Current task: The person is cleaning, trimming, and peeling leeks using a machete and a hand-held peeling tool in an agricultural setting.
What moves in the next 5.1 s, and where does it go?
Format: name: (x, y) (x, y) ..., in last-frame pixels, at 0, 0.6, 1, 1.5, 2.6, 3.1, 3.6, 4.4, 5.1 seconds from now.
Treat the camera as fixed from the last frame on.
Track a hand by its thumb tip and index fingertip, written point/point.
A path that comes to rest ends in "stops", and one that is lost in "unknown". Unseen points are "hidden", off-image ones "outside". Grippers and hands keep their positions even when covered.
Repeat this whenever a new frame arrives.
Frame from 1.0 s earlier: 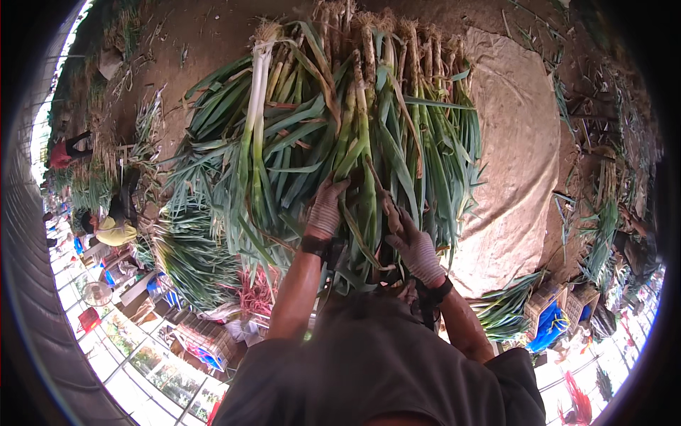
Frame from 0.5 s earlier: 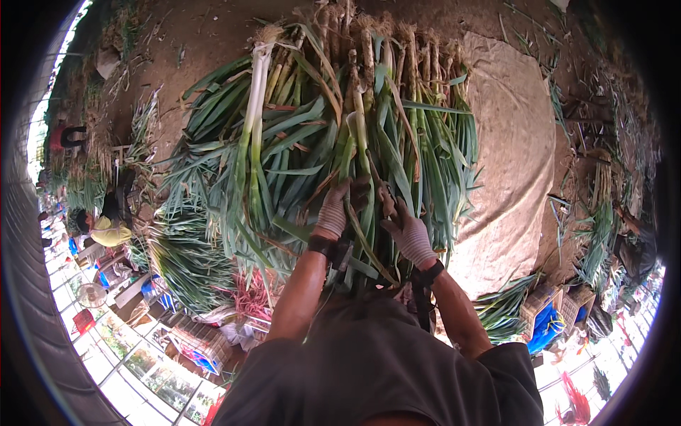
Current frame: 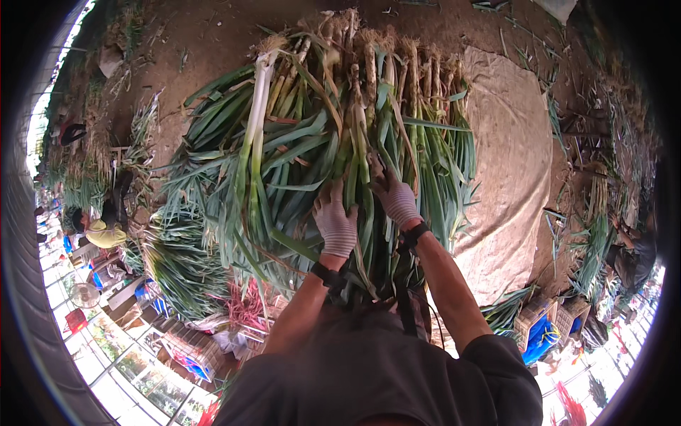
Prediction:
hand-held peeling tool: (375, 165) (360, 116) (365, 104) (377, 149) (389, 210) (388, 242) (384, 255) (372, 188) (362, 130)
leek with long green leaves: (362, 160) (357, 153) (359, 155) (356, 156) (254, 160) stops
leek with long green leaves: hidden hidden hidden hidden (341, 142) (352, 190) (356, 192) (356, 185) (353, 181)
left hand: (349, 201)/(339, 180) (368, 190)/(357, 175) (366, 181)/(351, 171) (364, 191)/(348, 178) (344, 165)/(335, 158) (361, 224)/(344, 212) (365, 217)/(346, 206) (362, 213)/(347, 201) (356, 216)/(343, 203)
right hand: (370, 184)/(386, 169) (354, 132)/(373, 126) (356, 116)/(374, 109) (375, 168)/(391, 152) (386, 239)/(400, 216) (386, 276)/(406, 240) (381, 283)/(400, 251) (372, 211)/(390, 189) (355, 140)/(371, 138)

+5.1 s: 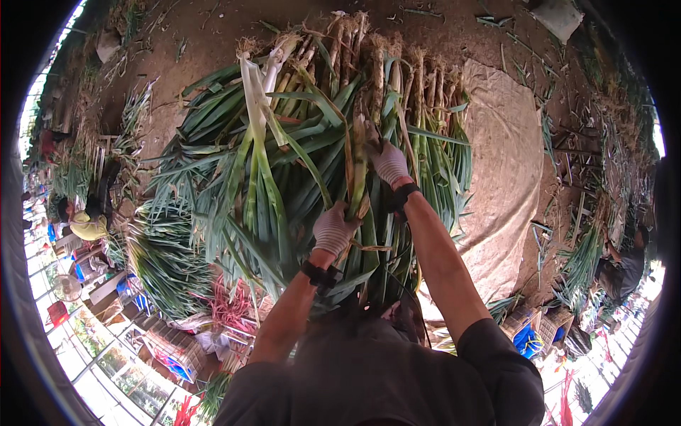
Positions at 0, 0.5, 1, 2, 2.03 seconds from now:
hand-held peeling tool: (371, 136) (381, 231) (393, 216) (414, 240) (411, 236)
leek with long green leaves: (359, 186) (351, 195) (331, 204) (297, 122) (297, 122)
left hand: (360, 222)/(347, 208) (351, 223)/(339, 210) (327, 242)/(318, 228) (341, 122)/(336, 118) (344, 130)/(339, 126)
right hand: (364, 146)/(378, 145) (382, 255)/(393, 229) (389, 246)/(404, 220) (407, 257)/(416, 238) (409, 255)/(418, 236)

